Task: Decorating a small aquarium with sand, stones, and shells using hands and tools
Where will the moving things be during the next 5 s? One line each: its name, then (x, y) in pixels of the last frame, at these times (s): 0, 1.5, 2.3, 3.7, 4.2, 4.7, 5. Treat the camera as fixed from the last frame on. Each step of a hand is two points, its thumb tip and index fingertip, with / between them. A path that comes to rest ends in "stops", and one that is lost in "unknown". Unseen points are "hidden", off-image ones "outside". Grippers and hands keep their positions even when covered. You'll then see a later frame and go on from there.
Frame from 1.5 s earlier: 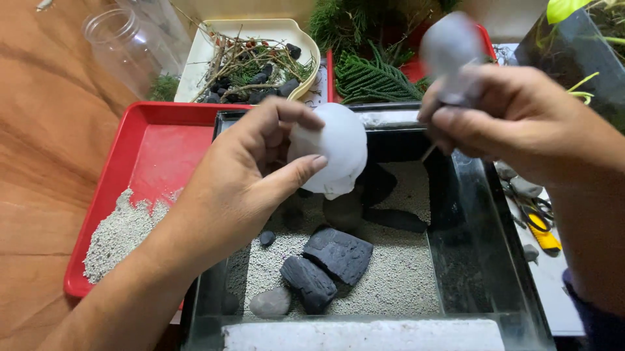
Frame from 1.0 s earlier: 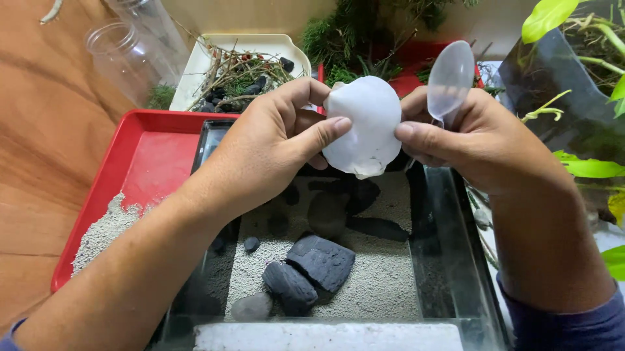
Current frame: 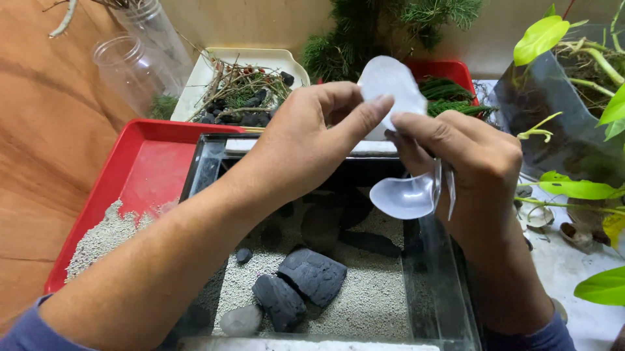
smooth white scallop shell: (389, 91) (490, 111) (437, 134) hidden hidden (449, 126) (438, 130)
white scallop shell with chipped edge: hidden (364, 203) (362, 214) (379, 203) (381, 206) stops
left hand: (386, 100)/(379, 133) (344, 208)/(357, 183) (349, 220)/(343, 217) (373, 212)/(373, 233) (368, 215)/(363, 233) (351, 221)/(354, 222) (353, 221)/(355, 222)
right hand: (397, 129)/(395, 119) (536, 102)/(528, 84) (473, 114)/(458, 122) unknown

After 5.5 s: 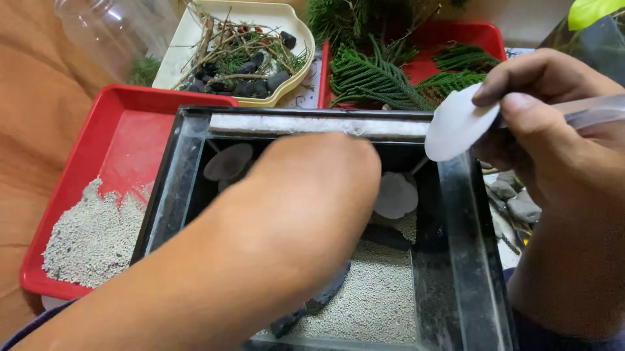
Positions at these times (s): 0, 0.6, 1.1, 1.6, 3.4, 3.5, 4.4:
smooth white scallop shell: (461, 122) (448, 100) (392, 208) (387, 193) (401, 169) stops
clear plastic spoon with flat stick: (589, 112) (592, 113) (532, 111) (520, 104) (487, 113) (486, 113) (478, 114)
left hand: (342, 213)/(345, 208) (406, 112)/(404, 103) (356, 200)/(371, 198) (357, 192)/(356, 189) (352, 172)/(359, 161) (353, 179)/(356, 168) (366, 174)/(361, 169)
right hand: (508, 96)/(483, 95) (521, 88)/(487, 69) (620, 60)/(572, 48) (590, 70)/(552, 54) (502, 116)/(507, 73) unknown

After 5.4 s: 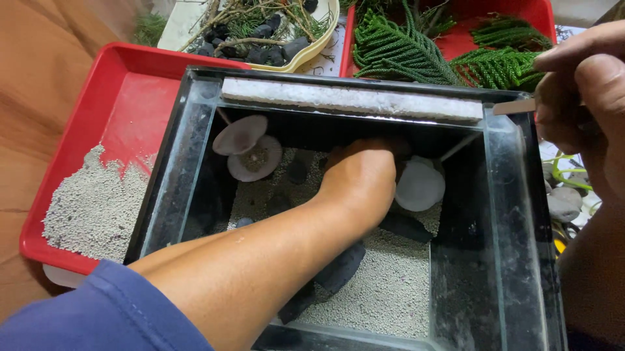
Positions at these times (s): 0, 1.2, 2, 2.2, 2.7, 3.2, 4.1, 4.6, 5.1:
smooth white scallop shell: (419, 185) (430, 187) (431, 190) (435, 188) (440, 192) (423, 286) (422, 248) (421, 221) (412, 187)
left hand: (384, 179)/(384, 176) (412, 222)/(407, 199) (420, 221)/(408, 197) (428, 227)/(417, 177) (474, 222)/(433, 197) (406, 234)/(396, 231) (426, 298)/(413, 294) (386, 216)/(408, 183) (408, 180)/(411, 175)
right hand: (589, 60)/(546, 60) (591, 67)/(548, 64) (600, 66)/(550, 62) (603, 67)/(555, 62) (595, 59)/(553, 55) (612, 57)/(562, 59) (580, 62)/(540, 57) (575, 68)/(536, 62) (569, 61)/(530, 62)

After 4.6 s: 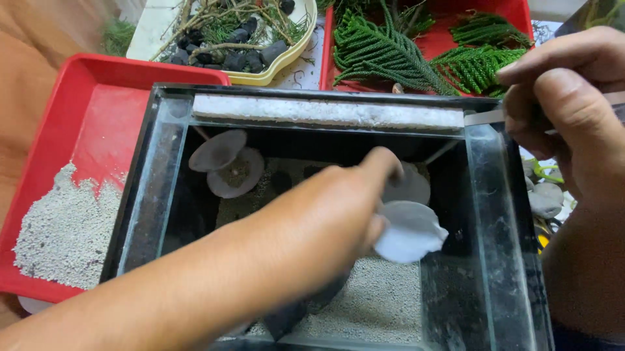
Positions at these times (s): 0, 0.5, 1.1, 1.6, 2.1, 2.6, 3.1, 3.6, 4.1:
smooth white scallop shell: (408, 231) (398, 194) (390, 175) (400, 172) (426, 177) (420, 170) (416, 167) stops
left hand: (372, 228)/(394, 192) (393, 189)/(397, 182) (372, 182)/(364, 174) (372, 177)/(360, 175) (385, 174)/(398, 160) (375, 177)/(375, 171) (365, 184)/(362, 188) (368, 177)/(363, 177) (361, 176)/(364, 172)
right hand: (552, 75)/(514, 68) (547, 68)/(508, 68) (543, 68)/(505, 70) (541, 71)/(504, 71) (540, 69)/(503, 63) (539, 64)/(504, 62) (537, 63)/(500, 65) (531, 65)/(501, 67) (534, 69)/(500, 71)

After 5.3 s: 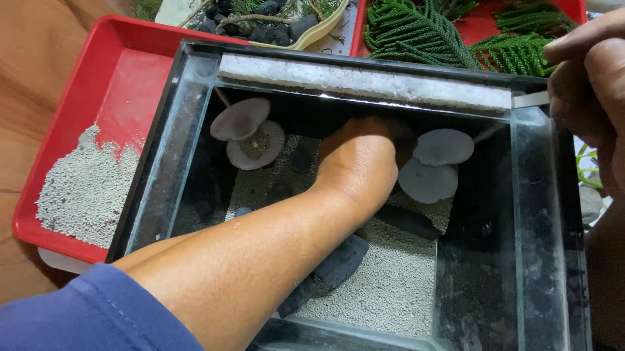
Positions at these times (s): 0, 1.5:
left hand: (392, 150)/(399, 145) (381, 146)/(393, 131)

